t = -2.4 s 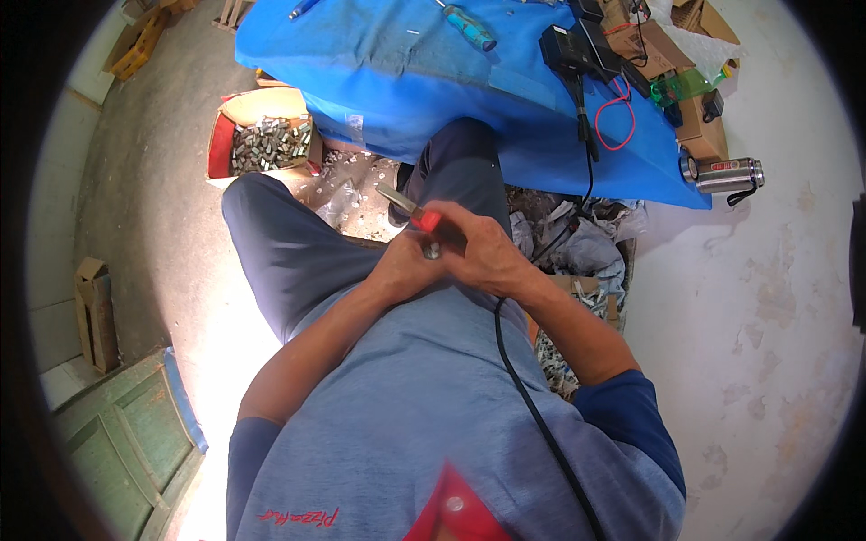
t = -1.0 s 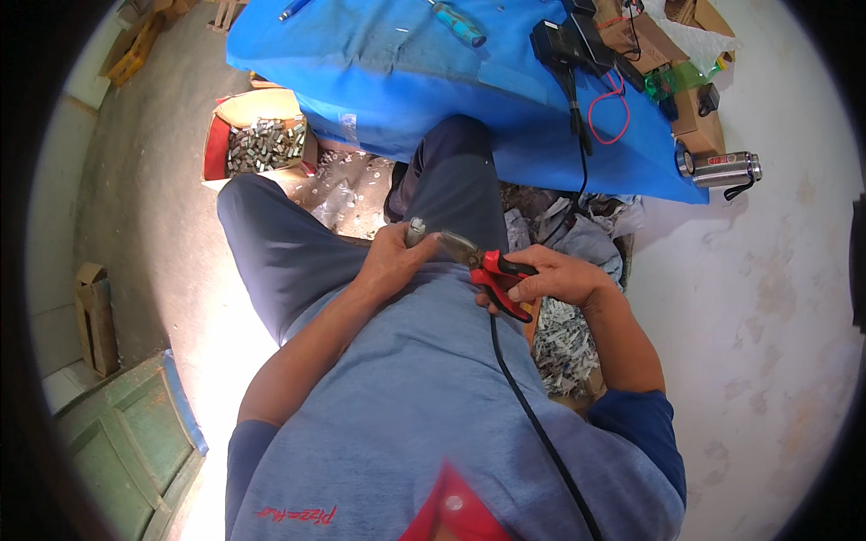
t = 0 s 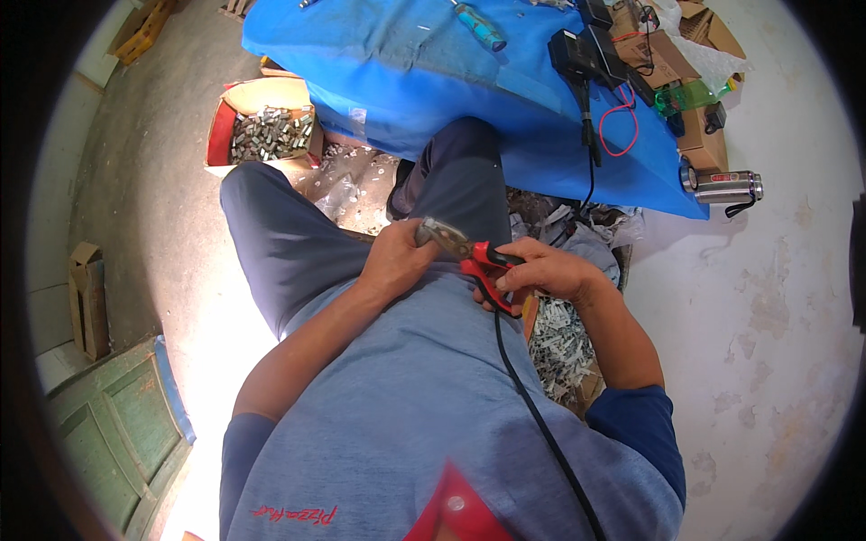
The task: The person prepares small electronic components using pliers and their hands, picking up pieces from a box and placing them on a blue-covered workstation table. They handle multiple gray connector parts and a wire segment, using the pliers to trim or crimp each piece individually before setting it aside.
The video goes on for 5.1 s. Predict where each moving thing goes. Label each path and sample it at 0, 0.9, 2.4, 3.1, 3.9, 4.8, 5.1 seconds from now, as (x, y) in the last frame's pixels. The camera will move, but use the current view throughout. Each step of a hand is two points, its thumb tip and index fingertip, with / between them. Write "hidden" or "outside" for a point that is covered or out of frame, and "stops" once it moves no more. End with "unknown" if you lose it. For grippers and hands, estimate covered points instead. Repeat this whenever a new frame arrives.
red and black pliers: (474, 256) (477, 258) (473, 219) (471, 258) stops
left hand: (439, 241)/(443, 237) (433, 243)/(436, 240) (437, 236)/(423, 253) (430, 238)/(427, 240) (430, 236)/(423, 238) (429, 239)/(426, 238) (431, 240)/(430, 236)
right hand: (502, 287)/(474, 273) (502, 291)/(476, 277) (480, 251)/(472, 241) (499, 287)/(474, 285) (498, 284)/(473, 280) (497, 285)/(476, 285) (498, 287)/(477, 286)

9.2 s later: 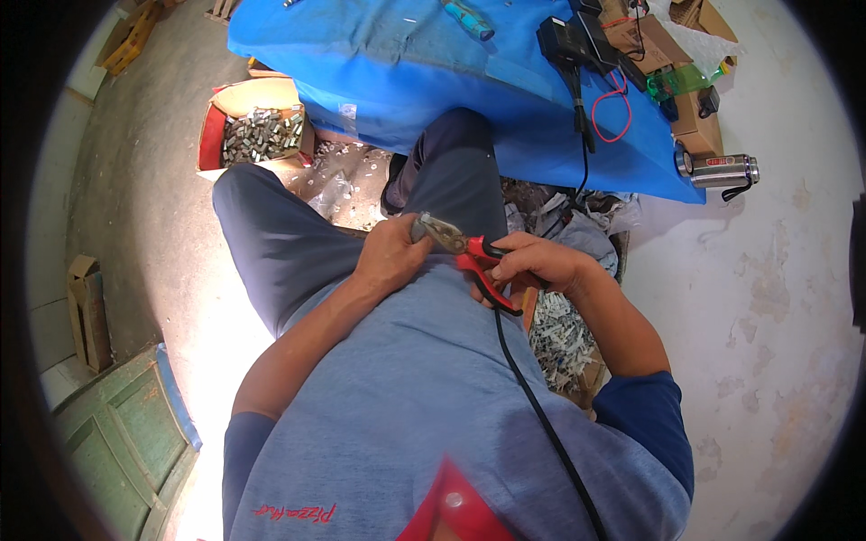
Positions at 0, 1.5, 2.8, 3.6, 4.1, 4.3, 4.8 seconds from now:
red and black pliers: (471, 252) (461, 254) (460, 242) stops
right hand: (497, 272)/(476, 279) (473, 276)/(476, 258) (485, 269)/(463, 265) (488, 264)/(468, 267) (484, 261)/(466, 263) stops

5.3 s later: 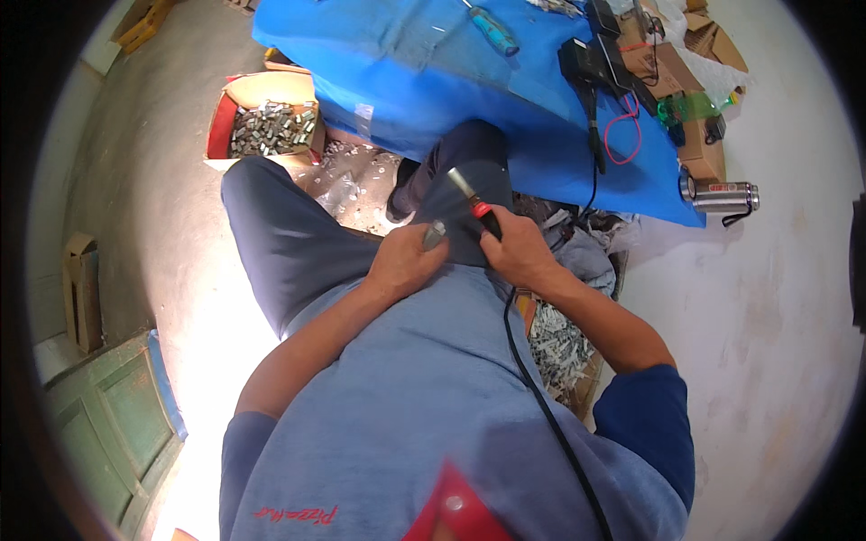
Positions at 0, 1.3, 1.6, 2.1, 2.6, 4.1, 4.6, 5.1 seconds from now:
red and black pliers: (482, 211) (466, 254) (466, 254) (466, 253) (473, 242) (469, 253) (472, 255) (475, 241)
small gray cylindrical component: (433, 235) (415, 229) (417, 228) (417, 229) (426, 236) (419, 229) stops
left hand: (444, 240)/(426, 249) (437, 236)/(445, 238) (437, 235)/(444, 238) (435, 236)/(441, 238) (437, 242)/(436, 245) (437, 235)/(439, 235) (440, 237)/(446, 239) (445, 238)/(430, 256)
right hand: (481, 239)/(480, 217) (491, 277)/(468, 276) (489, 279)/(471, 284) (489, 277)/(474, 282) (493, 264)/(476, 271) (493, 273)/(470, 282) (496, 277)/(481, 287) (489, 272)/(481, 268)

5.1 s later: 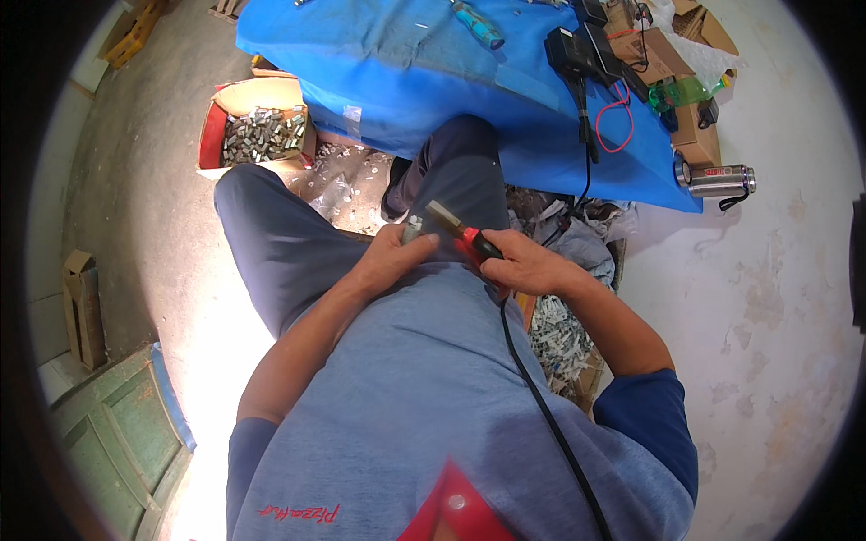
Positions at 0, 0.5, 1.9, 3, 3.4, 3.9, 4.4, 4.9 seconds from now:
left hand: (439, 237)/(425, 255) (434, 238)/(421, 255) (432, 237)/(428, 242) (429, 238)/(424, 235) (426, 238)/(423, 236) (429, 235)/(428, 235) (433, 237)/(434, 240) (433, 238)/(439, 239)
right hand: (485, 268)/(477, 265) (490, 282)/(473, 276) (500, 276)/(476, 278) (501, 274)/(482, 285) (500, 271)/(478, 278) (492, 265)/(471, 276) (493, 260)/(477, 271) (487, 267)/(471, 281)

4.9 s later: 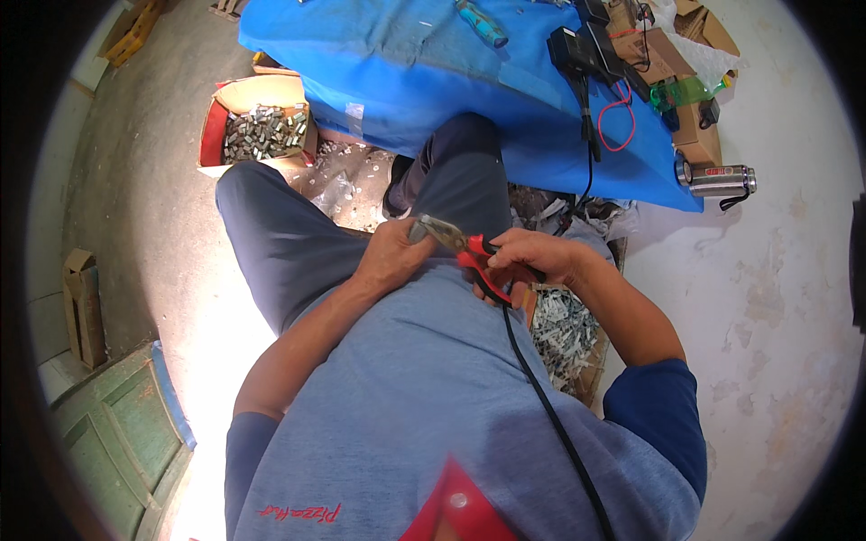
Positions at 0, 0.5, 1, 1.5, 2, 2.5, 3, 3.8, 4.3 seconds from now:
red and black pliers: (471, 250) (467, 249) (462, 236) (465, 231) (469, 195) (453, 192) (440, 191) (484, 240) (478, 250)
small gray cylindrical component: (419, 230) (414, 229) (411, 218) (413, 213) (419, 226) stops
left hand: (436, 235)/(442, 236) (437, 232)/(439, 235) (429, 225)/(431, 233) (434, 220)/(427, 235) (442, 231)/(424, 251) (440, 242)/(423, 258) (440, 251)/(420, 264) (443, 240)/(430, 258) (439, 233)/(431, 252)
right hand: (491, 264)/(474, 278) (482, 261)/(469, 282) (466, 252)/(472, 258) (465, 249)/(475, 237) (457, 226)/(453, 214) (440, 224)/(436, 206) (433, 230)/(422, 202) (489, 272)/(478, 262) (485, 285)/(472, 270)

